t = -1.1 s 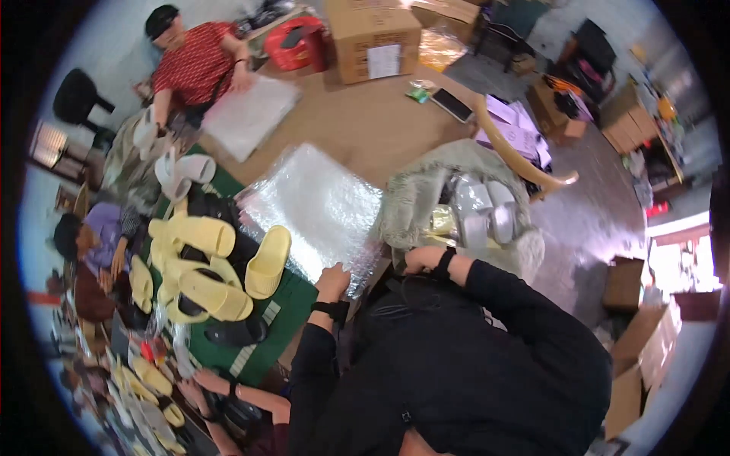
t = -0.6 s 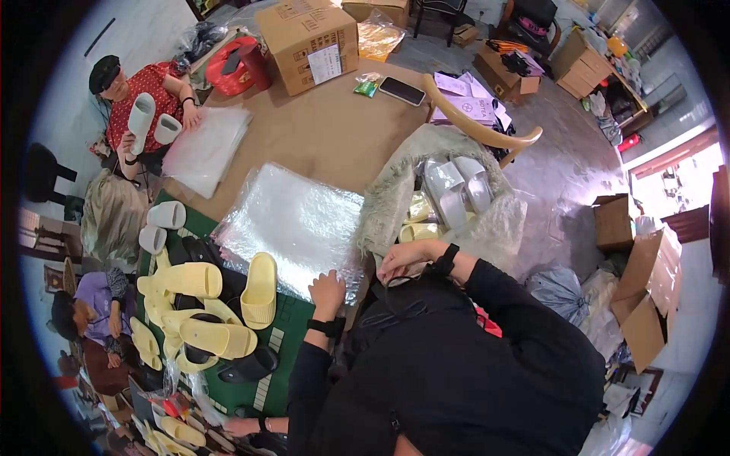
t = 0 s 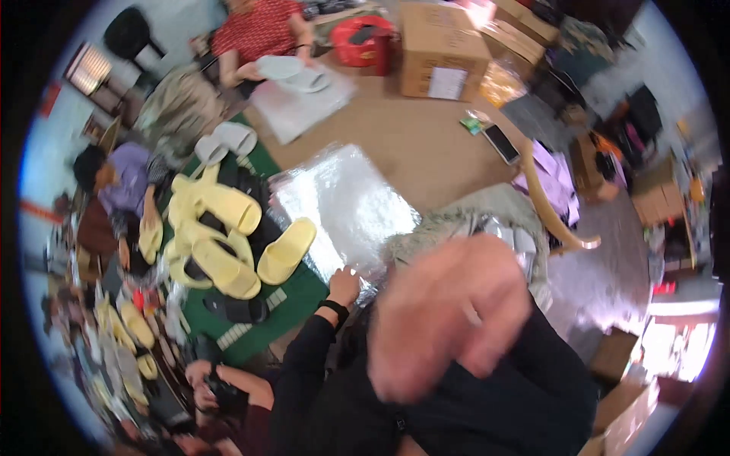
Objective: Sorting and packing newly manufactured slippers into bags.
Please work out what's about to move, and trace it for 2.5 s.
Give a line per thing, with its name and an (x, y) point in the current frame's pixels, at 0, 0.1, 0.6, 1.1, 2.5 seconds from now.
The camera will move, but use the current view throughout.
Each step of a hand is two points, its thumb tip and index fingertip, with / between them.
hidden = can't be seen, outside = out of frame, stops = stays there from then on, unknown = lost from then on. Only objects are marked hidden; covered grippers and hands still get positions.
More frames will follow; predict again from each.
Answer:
yellow slipper: (286, 251) (286, 251) (286, 251) (286, 251) (370, 229)
yellow slipper: (226, 269) (226, 269) (226, 269) (226, 269) (329, 249)
left hand: (353, 285)/(351, 279) (353, 286)/(353, 280) (360, 292)/(359, 286) (338, 278)/(339, 271) (341, 263)/(341, 262)
right hand: (421, 350)/(373, 350) (527, 407)/(495, 426) (558, 436)/(529, 454) (335, 430)/(319, 428) (375, 231)/(380, 233)

